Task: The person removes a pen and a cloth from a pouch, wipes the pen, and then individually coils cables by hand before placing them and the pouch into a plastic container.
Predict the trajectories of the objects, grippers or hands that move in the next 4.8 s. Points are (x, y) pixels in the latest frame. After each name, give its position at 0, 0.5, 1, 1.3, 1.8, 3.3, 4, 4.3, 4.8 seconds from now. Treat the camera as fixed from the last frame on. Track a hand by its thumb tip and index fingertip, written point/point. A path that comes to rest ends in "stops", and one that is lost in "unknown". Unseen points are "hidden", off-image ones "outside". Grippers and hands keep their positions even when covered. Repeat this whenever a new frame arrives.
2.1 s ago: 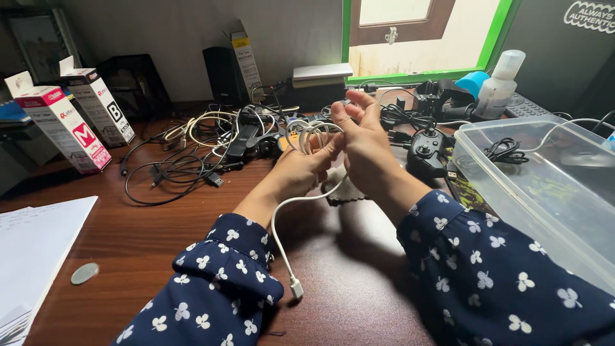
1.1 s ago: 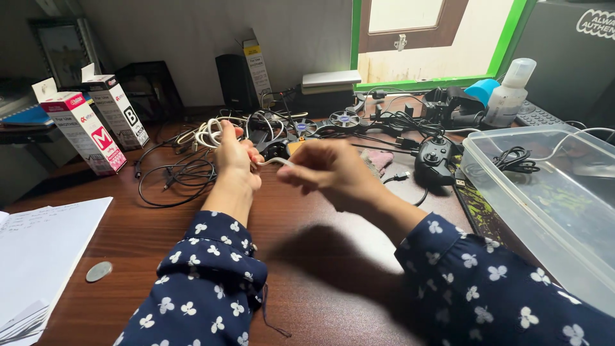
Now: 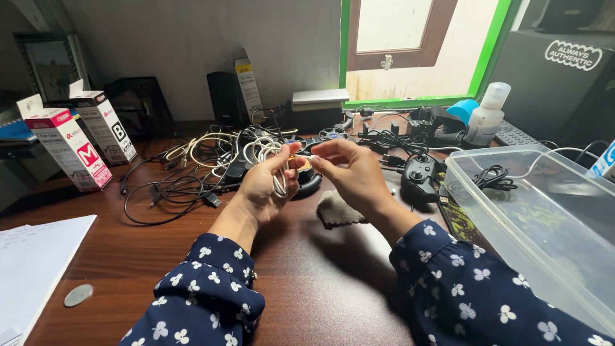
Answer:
white USB cable: (269, 161) (284, 172) (290, 165) (308, 158) (305, 159) (314, 238) (326, 233) (302, 229) (326, 219)
left hand: (283, 145)/(298, 147) (296, 166)/(316, 160) (298, 155)/(309, 160) (309, 163)/(310, 162) (306, 163)/(311, 164) (250, 147)/(258, 186) (321, 140)/(331, 161) (269, 114)/(283, 114) (313, 148)/(328, 169)
right hand: (313, 160)/(314, 151) (322, 148)/(324, 141) (305, 173)/(311, 157) (324, 153)/(321, 162) (324, 153)/(318, 161) (371, 128)/(355, 124) (332, 140)/(330, 148) (305, 158)/(304, 168) (322, 147)/(331, 148)

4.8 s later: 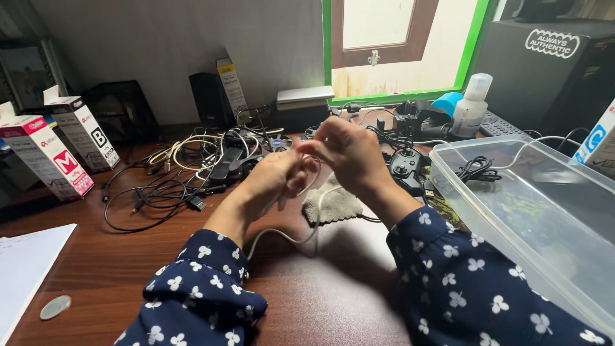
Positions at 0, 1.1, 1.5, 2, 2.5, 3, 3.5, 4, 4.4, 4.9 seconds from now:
white USB cable: (312, 216) (282, 182) (307, 164) (281, 166) (296, 146) (241, 147) (289, 154) (303, 151) (285, 149) (276, 159)
left hand: (297, 144)/(313, 165) (281, 137)/(286, 128) (279, 132)/(306, 151) (283, 145)/(282, 126) (262, 128)/(289, 142) (212, 121)/(226, 110) (286, 144)/(296, 157) (277, 134)/(298, 144) (256, 129)/(271, 118) (265, 128)/(283, 127)
right hand: (305, 143)/(315, 144) (288, 189)/(284, 200) (321, 133)/(320, 137) (290, 174)/(291, 187) (322, 129)/(320, 137) (291, 172)/(289, 187) (298, 158)/(297, 165) (318, 134)/(311, 138) (299, 164)/(294, 174) (287, 181)/(293, 188)

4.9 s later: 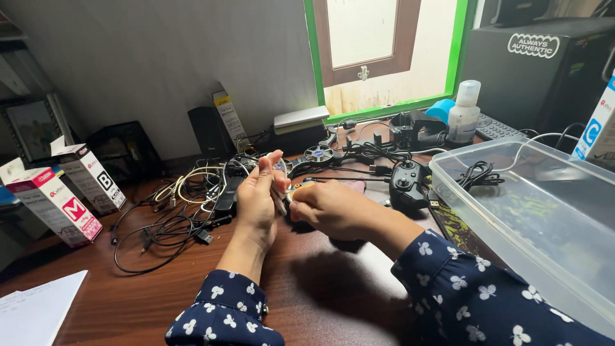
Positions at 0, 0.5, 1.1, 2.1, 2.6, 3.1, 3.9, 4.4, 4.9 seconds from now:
white USB cable: (279, 187) (267, 176) (257, 173) (295, 163) (299, 161) (294, 167) (292, 168) (292, 173) (309, 182)
left hand: (265, 158)/(283, 154) (237, 165)/(252, 165) (231, 167)/(240, 176) (296, 169)/(297, 163) (298, 171)/(302, 177) (291, 174)/(292, 176) (295, 178)/(291, 169) (297, 185)/(300, 187) (309, 190)/(308, 188)
right hand: (292, 208)/(299, 215) (299, 224)/(297, 223) (315, 193)/(305, 186) (315, 182)/(311, 181) (324, 170)/(323, 171) (309, 182)/(303, 181) (316, 178)/(325, 170) (310, 179)/(313, 180) (301, 185)/(309, 152)

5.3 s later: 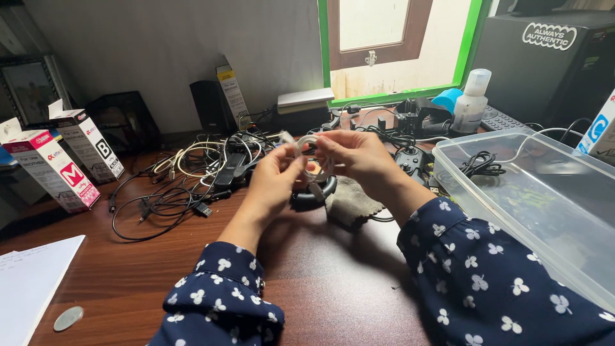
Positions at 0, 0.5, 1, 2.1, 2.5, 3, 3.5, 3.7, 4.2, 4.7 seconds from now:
white USB cable: (313, 159) (311, 154) (318, 162) (302, 160) (298, 160) (315, 174) (307, 175) (301, 170) (310, 177) (299, 166)
left hand: (303, 156)/(306, 148) (299, 149)/(306, 147) (310, 157)/(310, 149) (299, 149)/(296, 147) (296, 147)/(299, 153) (315, 172)/(314, 148) (306, 157)/(309, 147) (300, 154)/(300, 151) (308, 158)/(307, 158) (293, 148)/(293, 148)
right hand: (322, 141)/(313, 140) (322, 154)/(319, 136) (337, 128)/(337, 130) (312, 153)/(308, 167) (323, 145)/(313, 159) (320, 146)/(314, 171) (319, 145)/(310, 167) (306, 168)/(309, 171) (310, 154)/(315, 147) (311, 154)/(317, 152)

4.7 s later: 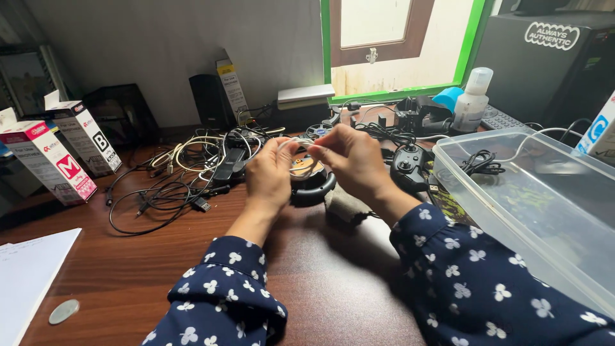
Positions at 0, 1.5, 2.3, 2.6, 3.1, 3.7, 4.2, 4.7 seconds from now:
white USB cable: (303, 160) (336, 156) (484, 209) stops
cream-colored cable: (193, 154) (193, 154) (193, 154) (193, 154) (193, 154) (190, 157) (215, 105) (262, 96)
left hand: (294, 143)/(294, 143) (261, 134)/(295, 131) (300, 154)/(313, 154) (295, 159)/(300, 154) (297, 175)/(304, 168) (254, 161)/(262, 161) (254, 172)/(254, 159) (253, 166)/(255, 159)
right hand: (312, 149)/(318, 148) (360, 150)/(364, 147) (521, 203)/(519, 192) (523, 190)/(524, 172) (342, 175)/(351, 172) (276, 132)/(264, 123) (316, 58)/(303, 58) (370, 21)/(356, 12)

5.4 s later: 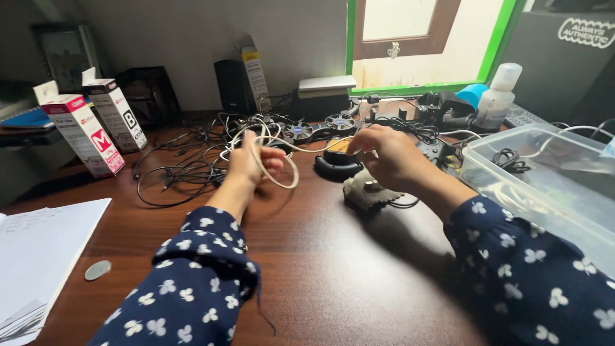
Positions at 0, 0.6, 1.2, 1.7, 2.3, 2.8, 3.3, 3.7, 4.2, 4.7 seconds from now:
cream-colored cable: (281, 159) (255, 167) (268, 170) (342, 131) (307, 141) (327, 155) (330, 163) (331, 166) (338, 164) (325, 171)
left hand: (255, 130)/(281, 153) (328, 145)/(320, 128) (329, 141)/(340, 146) (340, 150)/(343, 133) (336, 146)/(346, 154) (312, 160)/(310, 148) (319, 150)/(326, 136) (319, 158)/(326, 149) (331, 161)/(327, 162) (322, 158)/(322, 145)
right hand: (369, 153)/(355, 150) (364, 124)/(360, 122) (348, 148)/(352, 147) (352, 149)/(349, 147) (347, 159)/(338, 167) (357, 146)/(351, 143) (345, 151)/(338, 150) (340, 160)/(331, 141) (348, 138)/(352, 136) (333, 167)/(346, 165)

